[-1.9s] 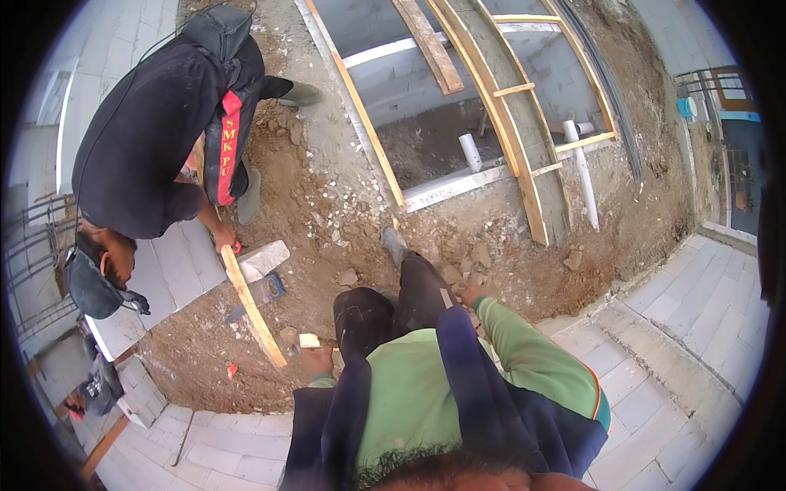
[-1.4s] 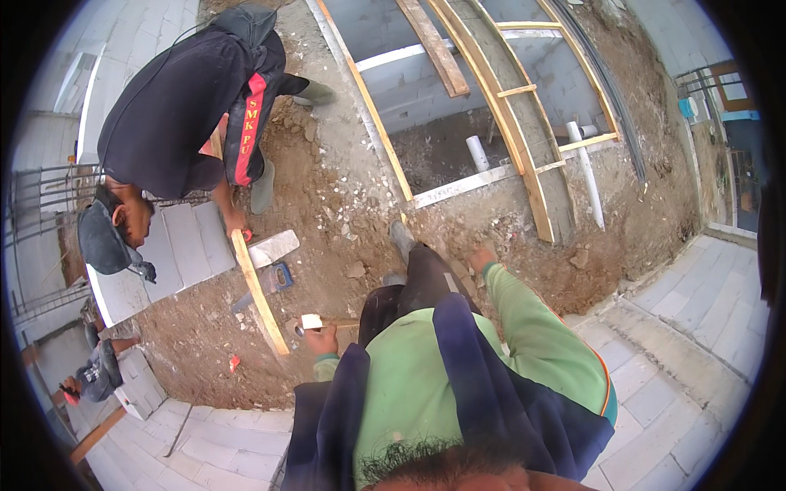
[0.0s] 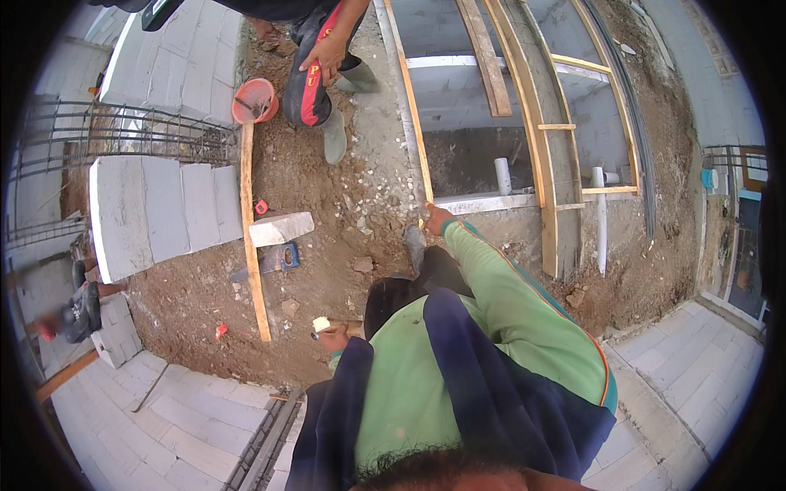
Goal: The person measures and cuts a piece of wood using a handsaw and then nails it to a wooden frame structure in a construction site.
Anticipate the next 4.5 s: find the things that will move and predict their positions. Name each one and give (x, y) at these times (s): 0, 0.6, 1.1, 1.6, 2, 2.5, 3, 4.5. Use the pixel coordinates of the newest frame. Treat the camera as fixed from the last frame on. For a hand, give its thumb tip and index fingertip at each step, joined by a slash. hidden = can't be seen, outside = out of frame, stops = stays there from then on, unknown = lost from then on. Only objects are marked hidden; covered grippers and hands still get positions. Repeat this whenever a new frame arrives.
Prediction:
short wooden piece: (334, 327) (324, 333) (333, 332) (326, 319) (324, 323) (320, 313) (318, 324) (381, 256)
left hand: (344, 322)/(329, 322) (338, 330)/(323, 331) (340, 331)/(326, 332) (341, 320)/(328, 319) (338, 317)/(325, 315) (333, 316)/(321, 312) (329, 320)/(319, 320) (348, 310)/(292, 267)
right hand: (427, 221)/(431, 201) (496, 105)/(503, 92) (449, 201)/(455, 189) (441, 204)/(451, 189) (447, 234)/(450, 224) (513, 64)/(516, 45) (451, 149)/(454, 131) (421, 244)/(418, 208)

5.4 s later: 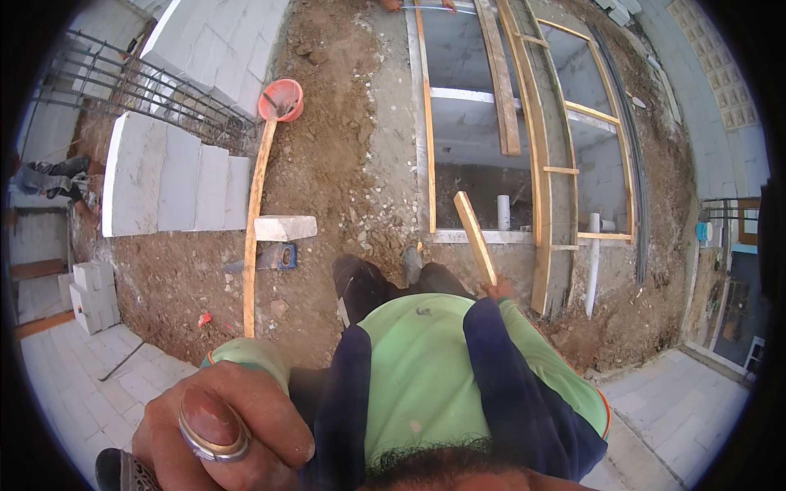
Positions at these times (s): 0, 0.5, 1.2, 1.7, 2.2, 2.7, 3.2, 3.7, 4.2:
short wooden piece: (475, 239) (461, 238) (456, 240) (461, 240) (454, 240) (455, 240) stops
left hand: outside outside (334, 287)/(329, 285) (332, 326)/(329, 329) (331, 318)/(329, 324) (331, 324)/(329, 330) (336, 320)/(332, 324) stops
right hand: (483, 284)/(498, 275) (472, 284)/(484, 276) stops

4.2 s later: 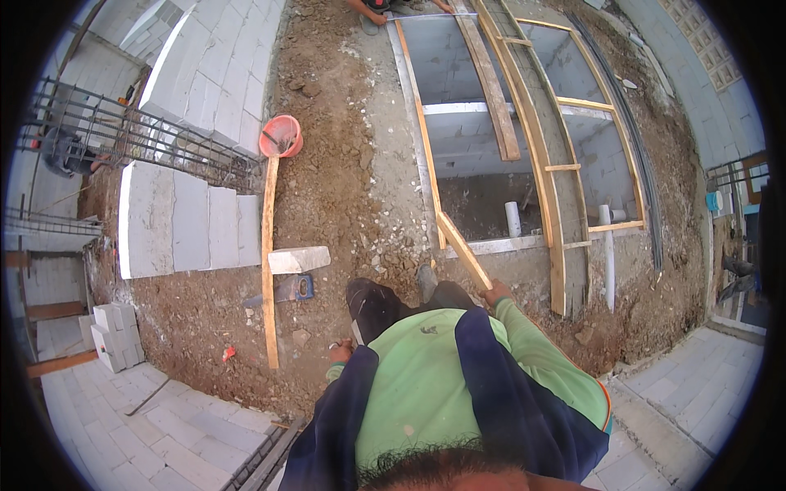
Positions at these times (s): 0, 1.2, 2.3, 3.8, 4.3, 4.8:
short wooden piece: (464, 252) (465, 252) (443, 263) (342, 231) (364, 234) (433, 254)
long wooden plank: (267, 260) (267, 260) (267, 260) (266, 276) (254, 245) (261, 251)
left hand: (349, 339)/(348, 344) (347, 337)/(344, 342) (363, 357)/(360, 352) (276, 291)/(263, 289) stops
right hand: (480, 294)/(491, 285) (480, 294)/(493, 287) (468, 295)/(476, 287) (356, 256)/(366, 247) (356, 244)/(363, 241) (427, 249)/(436, 258)

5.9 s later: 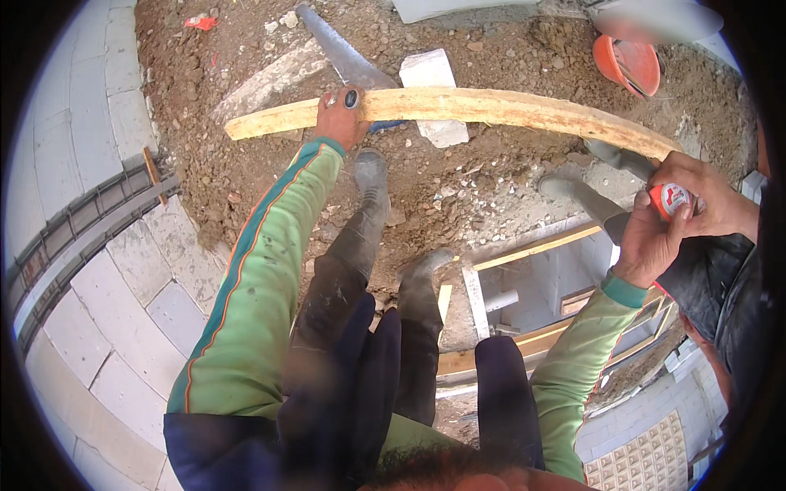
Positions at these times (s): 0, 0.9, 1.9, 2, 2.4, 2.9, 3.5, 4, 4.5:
long wooden plank: (461, 104) (378, 109) (378, 109) (378, 109) (378, 109) (378, 104) (406, 103) (400, 109) (375, 126)
red tape measure: (671, 200) (400, 209) (341, 214) (337, 212) (356, 181) (459, 119) (498, 99) hidden hidden
left hand: (368, 123)/(363, 93) (344, 217)/(336, 187) (269, 224)/(276, 215) (265, 220)/(272, 212) (224, 201)/(225, 201) (206, 152)/(206, 155) (210, 144)/(207, 148) (377, 123)/(370, 96) (479, 102)/(460, 92)
right hand: (702, 252)/(683, 184) (345, 222)/(351, 185) (279, 243)/(269, 183) (274, 240)/(258, 180) (290, 210)/(271, 165) (406, 127)/(397, 103) (472, 108)/(468, 86) (504, 108)/(507, 96) (522, 111)/(523, 98)

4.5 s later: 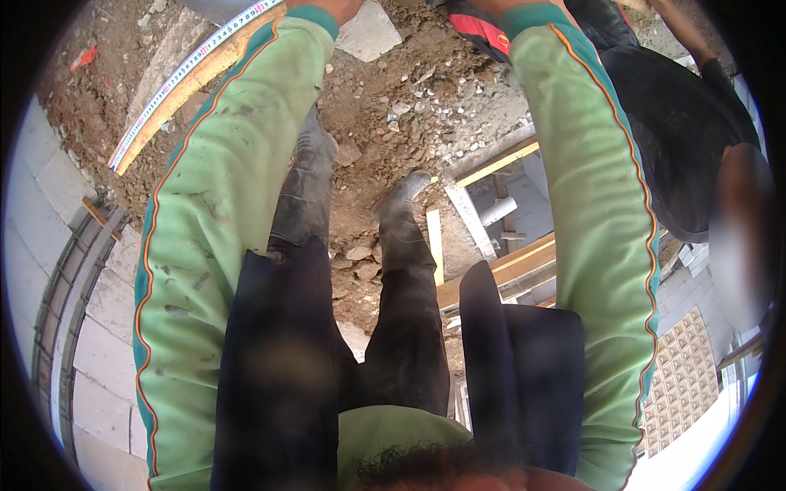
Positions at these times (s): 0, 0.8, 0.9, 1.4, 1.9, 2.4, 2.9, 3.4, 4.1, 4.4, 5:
long wooden plank: (196, 80) (196, 80) (196, 80) (196, 80) (196, 80) (196, 80) (196, 80) (196, 80) (196, 80) (196, 80) (314, 5)
red tape measure: hidden hidden hidden hidden (422, 143) (412, 128) (476, 124) stops
blue-handled handsaw: (219, 9) (219, 9) (219, 9) (219, 9) (219, 9) (219, 9) outside (143, 166) (530, 456) (504, 375) (413, 386)
left hand: outside outside outside outside (256, 192)/(257, 182) (364, 21)/outside (330, 214)/(301, 171) (344, 276)/(329, 253) (393, 417)/(324, 438) (282, 248)/(189, 217) (214, 129)/(197, 104)
right hand: outside outside outside outside (430, 165)/(438, 118) (405, 128)/(434, 106) (284, 45)/(274, 24) (257, 204)/(232, 142) (506, 386)/(519, 364) (498, 366)/(516, 339) (459, 368)/(482, 329)

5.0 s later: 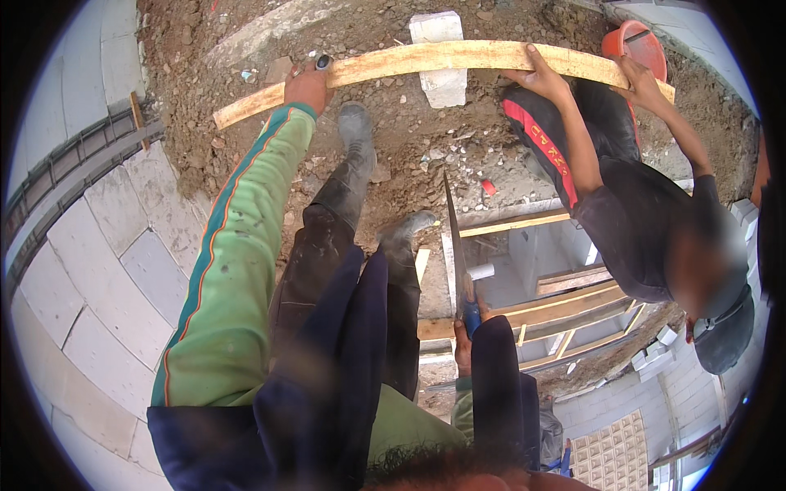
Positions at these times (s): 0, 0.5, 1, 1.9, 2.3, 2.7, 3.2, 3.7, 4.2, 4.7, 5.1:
long wooden plank: (442, 55) (417, 56) (425, 56) (414, 52) (403, 55) (392, 51) (391, 55) (388, 51) (391, 54) (386, 56) (397, 55)
blue-handled handsaw: (462, 270) (451, 256) (453, 258) (441, 184) (424, 161) (394, 107) (357, 64) (412, 128) (411, 135) (374, 84) (351, 21)
left hand: (330, 93)/(326, 69) (325, 90)/(325, 65) (331, 92)/(326, 54) (395, 41)/(368, 55) (391, 40)/(366, 55) (383, 38)/(358, 60) (379, 69)/(360, 59) (368, 72)/(356, 59) (362, 71)/(358, 57) (355, 73)/(355, 62) (373, 64)/(363, 53)
right hand: (457, 320)/(479, 293) (450, 307)/(469, 281) (451, 305)/(468, 282) (438, 269)/(465, 241) (425, 249)/(449, 218) (400, 188)/(420, 151) (361, 114)/(391, 82) (415, 185)/(434, 174) (399, 192)/(421, 166) (381, 157)/(412, 123) (382, 79)/(399, 42)

